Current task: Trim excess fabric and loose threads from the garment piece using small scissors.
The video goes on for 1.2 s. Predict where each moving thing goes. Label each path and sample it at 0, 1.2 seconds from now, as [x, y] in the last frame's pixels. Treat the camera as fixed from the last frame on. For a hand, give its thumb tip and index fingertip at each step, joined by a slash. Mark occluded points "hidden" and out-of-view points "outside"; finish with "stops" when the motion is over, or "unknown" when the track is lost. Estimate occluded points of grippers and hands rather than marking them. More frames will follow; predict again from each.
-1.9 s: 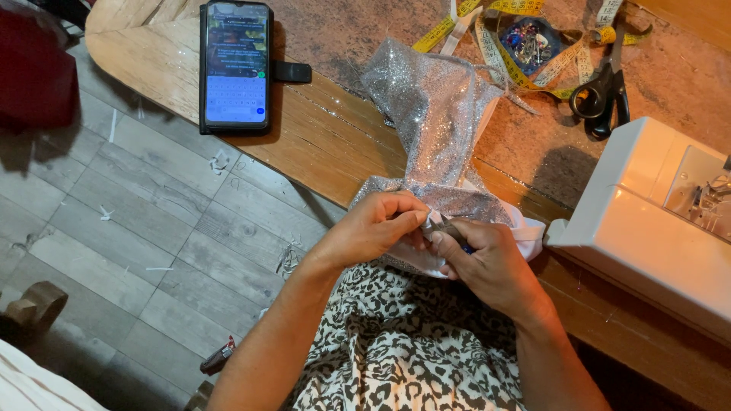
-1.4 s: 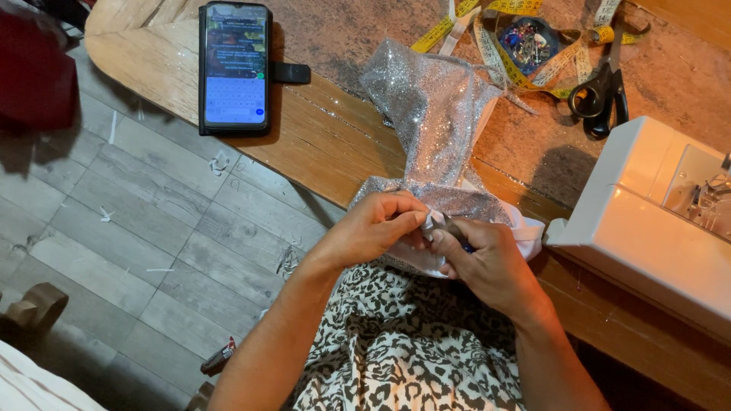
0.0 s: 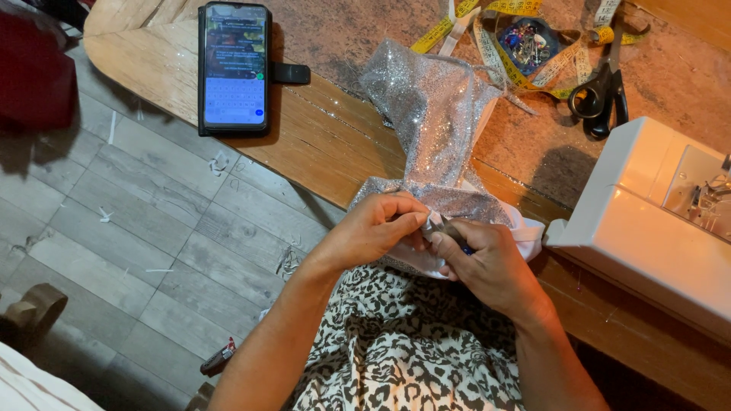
right hand: [429, 231]/[436, 259] [445, 242]/[453, 272]

